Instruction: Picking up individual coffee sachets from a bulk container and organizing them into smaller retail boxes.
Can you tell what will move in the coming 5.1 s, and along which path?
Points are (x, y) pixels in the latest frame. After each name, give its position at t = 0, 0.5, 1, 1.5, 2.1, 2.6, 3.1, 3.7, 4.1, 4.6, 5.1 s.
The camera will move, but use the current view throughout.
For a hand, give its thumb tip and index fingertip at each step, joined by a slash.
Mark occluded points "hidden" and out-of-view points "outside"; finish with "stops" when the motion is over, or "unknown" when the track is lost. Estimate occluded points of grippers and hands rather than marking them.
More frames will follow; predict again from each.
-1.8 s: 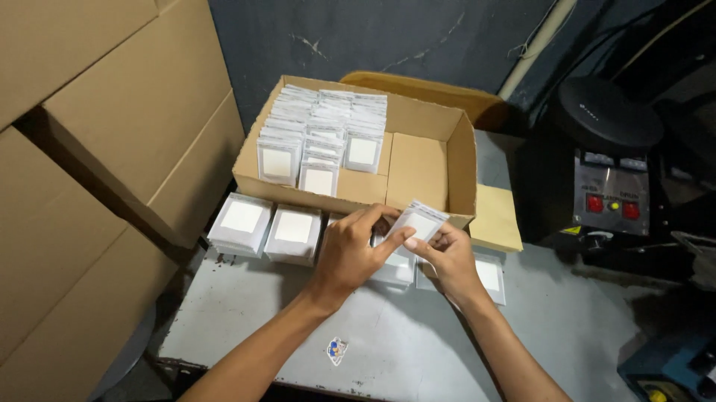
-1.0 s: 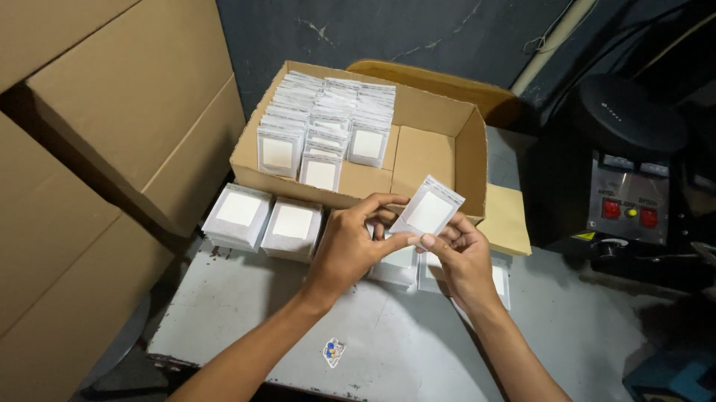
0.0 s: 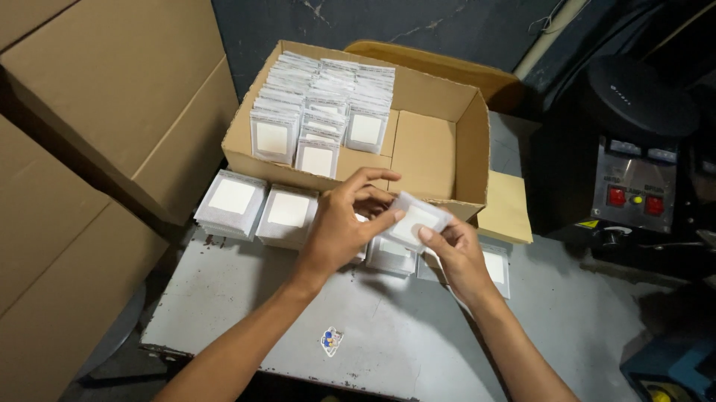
white coffee sachet: (414, 222) (416, 234) (420, 230) (408, 241) (403, 226) (404, 228) (401, 227) (401, 235) (396, 235) (409, 226) (417, 241)
left hand: (403, 216)/(397, 176) (410, 218)/(411, 212) (411, 228)/(409, 196) (406, 216)/(405, 215) (403, 222)/(397, 187) (406, 224)/(398, 193) (405, 220)/(389, 181) (406, 212)/(405, 213) (398, 198)/(399, 209) (406, 234)/(406, 197) (400, 222)/(402, 213)
right hand: (417, 232)/(414, 221) (420, 224)/(419, 217) (429, 224)/(434, 207) (421, 223)/(421, 218) (421, 227)/(418, 227) (416, 230)/(422, 208) (419, 229)/(413, 224) (422, 221)/(413, 224) (424, 225)/(410, 226) (423, 222)/(421, 215) (426, 219)/(421, 227)

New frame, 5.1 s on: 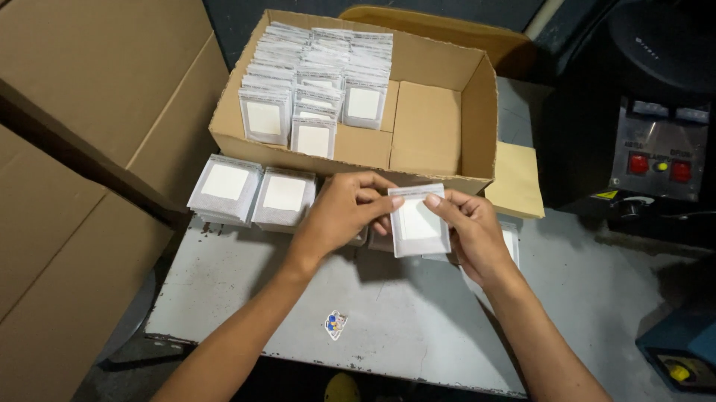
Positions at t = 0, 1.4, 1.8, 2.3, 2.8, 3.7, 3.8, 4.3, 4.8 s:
white coffee sachet: (418, 221) (437, 221) (419, 217) (421, 215) (396, 205) (397, 211) (397, 212) (410, 200) (412, 195)
left hand: (398, 202)/(401, 193) (374, 156)/(399, 172) (404, 204)/(400, 163) (400, 228)/(400, 164) (399, 201)/(382, 146) (400, 218)/(389, 157) (402, 219)/(390, 157) (398, 212)/(384, 148) (405, 215)/(385, 154)
right hand: (427, 198)/(422, 206) (422, 221)/(434, 206) (450, 192)/(441, 171) (431, 202)/(449, 165) (418, 216)/(422, 189) (421, 207)/(427, 181) (418, 213)/(424, 183) (421, 205)/(426, 182) (423, 209)/(433, 175)

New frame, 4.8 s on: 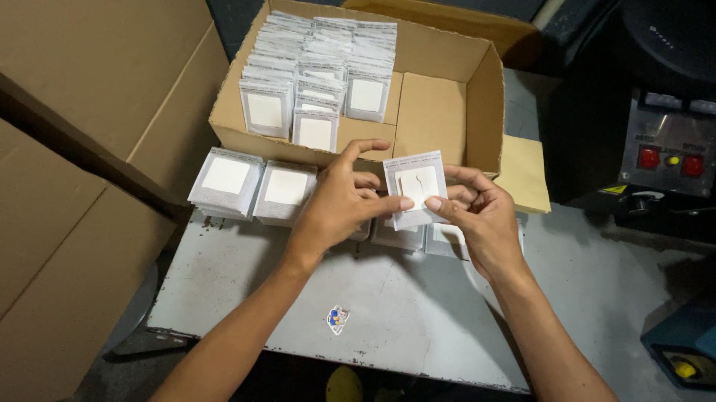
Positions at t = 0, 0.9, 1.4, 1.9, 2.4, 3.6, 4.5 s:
white coffee sachet: (416, 190) (408, 191) (420, 182) (419, 181) (415, 184) (404, 219) (404, 218)
left hand: (409, 210)/(389, 148) (400, 185)/(386, 144) (407, 212)/(392, 141) (405, 220)/(396, 136) (400, 222)/(393, 134) (386, 186)/(392, 158) (386, 204)/(392, 184)
right hand: (428, 204)/(438, 170) (410, 218)/(412, 187) (435, 196)/(437, 171) (426, 217)/(441, 159) (420, 220)/(439, 155) (422, 219)/(413, 208) (419, 219)/(431, 197)

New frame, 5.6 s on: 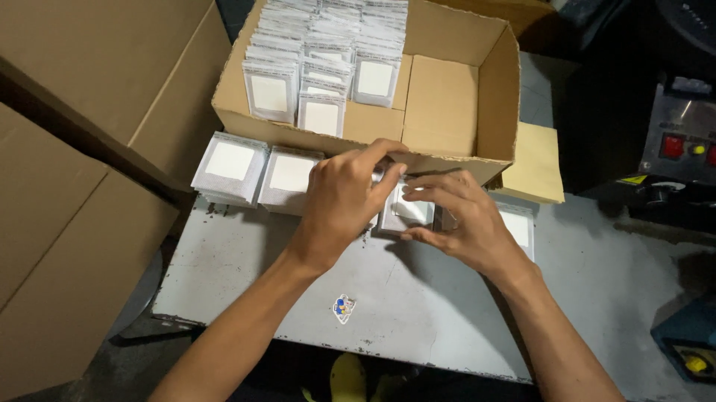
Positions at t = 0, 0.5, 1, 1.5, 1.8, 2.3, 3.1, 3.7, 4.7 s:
white coffee sachet: (375, 79) (375, 79) (375, 79) (375, 79) (375, 79) (375, 79) (372, 83) (378, 83) (424, 182)
left hand: (399, 171)/(401, 154) (400, 166)/(402, 152) (357, 121)/(367, 111) (320, 130)/(325, 84) (267, 125)/(267, 65) (266, 125)/(265, 72) (269, 125)/(267, 71) (273, 124)/(272, 73) (401, 159)/(400, 156)
right hand: (406, 230)/(403, 198) (404, 227)/(402, 203) (457, 172)/(461, 173) (480, 162)/(475, 149) (473, 162)/(468, 159) (459, 153)/(461, 149) (371, 80)/(402, 61) (390, 82)/(407, 65) (439, 177)/(447, 159)

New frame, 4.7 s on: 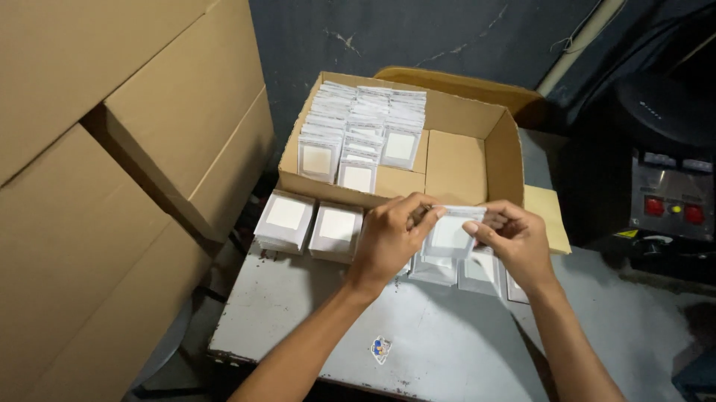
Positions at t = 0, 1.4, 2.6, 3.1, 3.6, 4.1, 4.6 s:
white coffee sachet: (452, 232) (468, 242) (473, 245) (463, 253) (453, 254) (448, 247) (444, 250)
left hand: (440, 212)/(438, 210) (467, 244)/(452, 236) (463, 244)/(451, 239) (465, 241)/(455, 238) (459, 228)/(447, 242) (450, 219)/(438, 235) (441, 217)/(434, 237)
right hand: (466, 228)/(472, 214) (473, 232)/(475, 216) (475, 230)/(472, 223) (477, 232)/(469, 222) (459, 239)/(457, 239) (475, 221)/(464, 234) (476, 223)/(464, 245)

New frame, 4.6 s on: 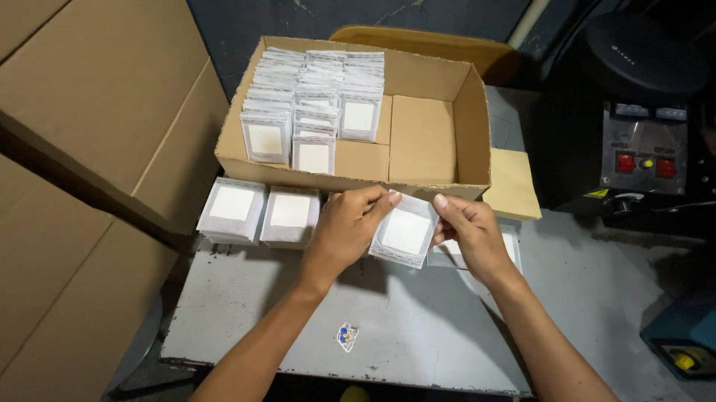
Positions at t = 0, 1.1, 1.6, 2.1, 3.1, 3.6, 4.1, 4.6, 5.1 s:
white coffee sachet: (404, 230) (418, 212) (416, 201) (418, 194) (423, 224) (421, 240) (410, 218) (416, 197) (416, 190)
left hand: (395, 196)/(390, 217) (408, 213)/(401, 217) (409, 232)/(403, 209) (401, 227)/(400, 197) (405, 215)/(400, 173) (410, 230)/(409, 207) (391, 205)/(393, 193) (404, 225)/(391, 179) (397, 209)/(395, 189)
right hand: (435, 199)/(424, 223) (416, 230)/(428, 181) (422, 221)/(436, 168) (425, 232)/(440, 167) (419, 228)/(426, 222) (423, 217)/(430, 228) (411, 219)/(408, 222) (411, 228)/(418, 200) (437, 196)/(420, 196)

